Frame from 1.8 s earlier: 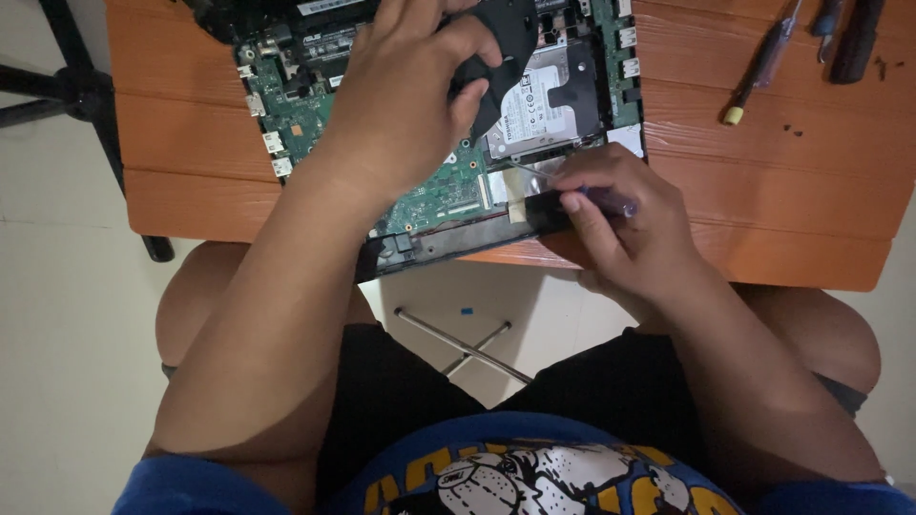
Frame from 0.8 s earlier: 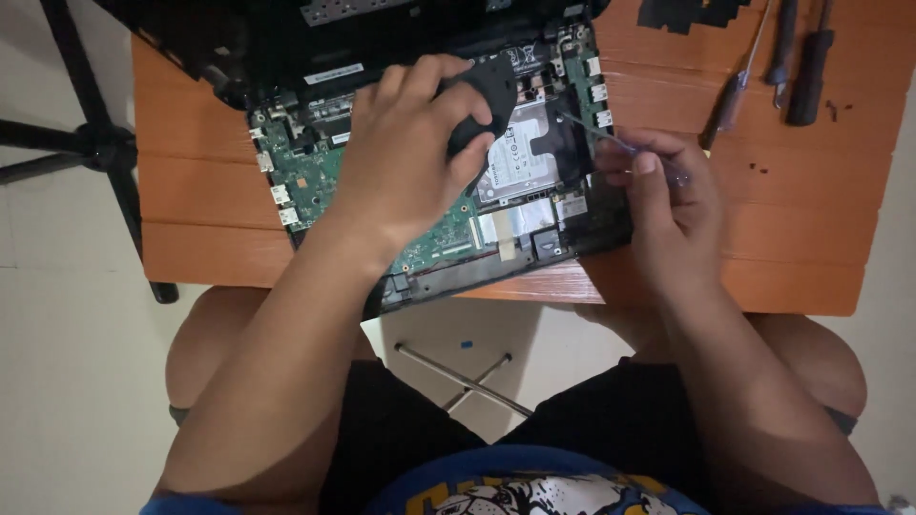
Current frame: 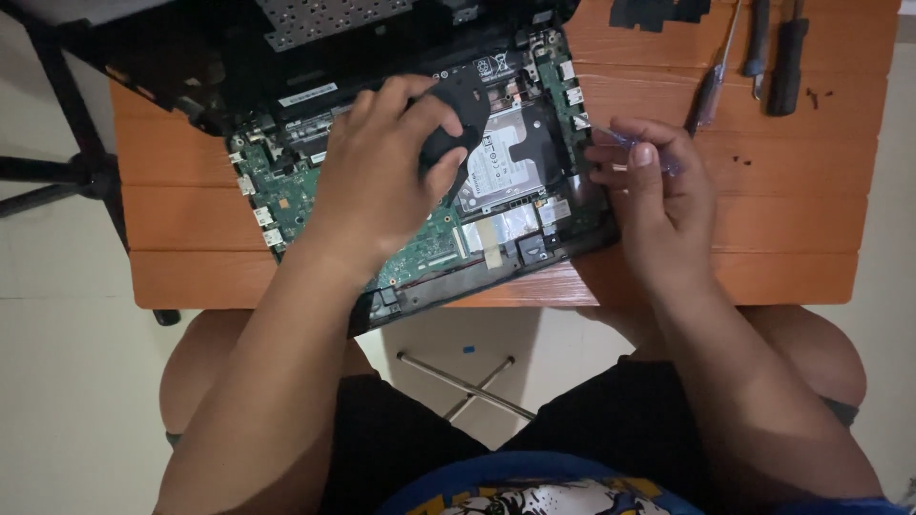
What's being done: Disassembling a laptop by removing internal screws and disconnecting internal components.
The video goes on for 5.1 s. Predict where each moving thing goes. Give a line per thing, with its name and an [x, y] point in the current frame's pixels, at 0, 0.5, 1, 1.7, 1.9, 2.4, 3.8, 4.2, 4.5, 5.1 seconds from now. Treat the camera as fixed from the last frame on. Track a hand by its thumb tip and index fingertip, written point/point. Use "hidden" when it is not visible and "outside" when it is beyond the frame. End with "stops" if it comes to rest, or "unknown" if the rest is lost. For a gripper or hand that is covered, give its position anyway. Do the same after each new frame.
purple-handled screwdriver: [624, 140] [624, 133] [621, 130] [607, 136] [605, 138] [599, 138] [621, 126] stops
black hard drive cover flap with white labels: [461, 117] [504, 165] [501, 161] [507, 156] stops
left hand: [455, 158]/[453, 132] [513, 208]/[579, 163] [594, 276]/[572, 185] [576, 262]/[579, 194] [576, 252]/[582, 195] [568, 236]/[585, 195] [567, 252]/[584, 195] stops
right hand: [640, 146]/[619, 127] [645, 144]/[630, 125] [648, 150]/[627, 121] [633, 158]/[618, 125] [634, 158]/[618, 127] [632, 163]/[614, 129] [644, 135]/[629, 118] [651, 135]/[635, 115] [653, 132]/[639, 111] [647, 134]/[632, 115]

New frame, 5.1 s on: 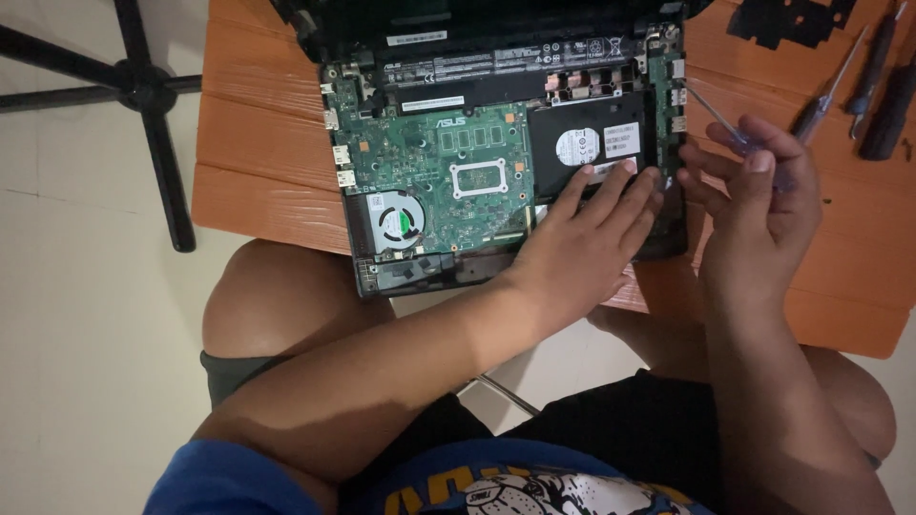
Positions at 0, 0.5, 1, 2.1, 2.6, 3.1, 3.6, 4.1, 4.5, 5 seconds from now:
purple-handled screwdriver: [734, 134] [729, 140] [721, 138] [731, 136] [742, 146] [742, 149] [609, 224] [566, 279] [554, 279] [532, 278]
left hand: [624, 253]/[658, 199] [627, 256]/[658, 201] [624, 254]/[655, 204] [623, 264]/[657, 202] [625, 268]/[659, 199] [625, 274]/[660, 199] [627, 272]/[650, 203] [593, 193]/[652, 165] [597, 187]/[655, 163] [559, 242]/[590, 177]
right hand: [761, 149]/[742, 128] [759, 152]/[738, 135] [745, 154]/[730, 134] [751, 155]/[737, 133] [769, 164]/[752, 147] [772, 163]/[759, 150] [634, 242]/[621, 219] [581, 288]/[567, 279] [569, 292]/[552, 280] [540, 297]/[522, 279]

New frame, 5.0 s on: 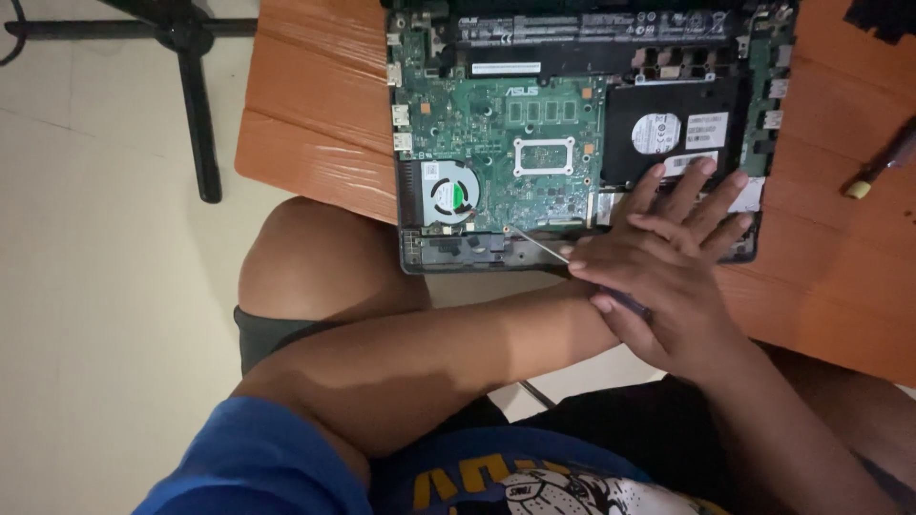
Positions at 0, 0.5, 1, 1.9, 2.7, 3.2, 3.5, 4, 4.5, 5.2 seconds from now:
purple-handled screwdriver: [584, 272] [594, 242] [592, 238] [618, 239] [627, 227] [625, 226] [625, 218] [637, 222] [637, 216] [629, 220]
left hand: [607, 236]/[652, 169] [629, 193]/[704, 161] [604, 213]/[651, 166] [629, 213]/[659, 164] [612, 250]/[616, 187] [615, 252]/[608, 209] [617, 248]/[606, 209] [626, 249]/[619, 203] [627, 241]/[618, 201] [636, 241]/[632, 190]
right hand: [590, 293]/[573, 272] [603, 275]/[586, 244] [605, 275]/[588, 232] [636, 261]/[613, 228] [640, 254]/[622, 221] [638, 255]/[621, 222] [635, 256]/[620, 222] [632, 254]/[618, 220] stops

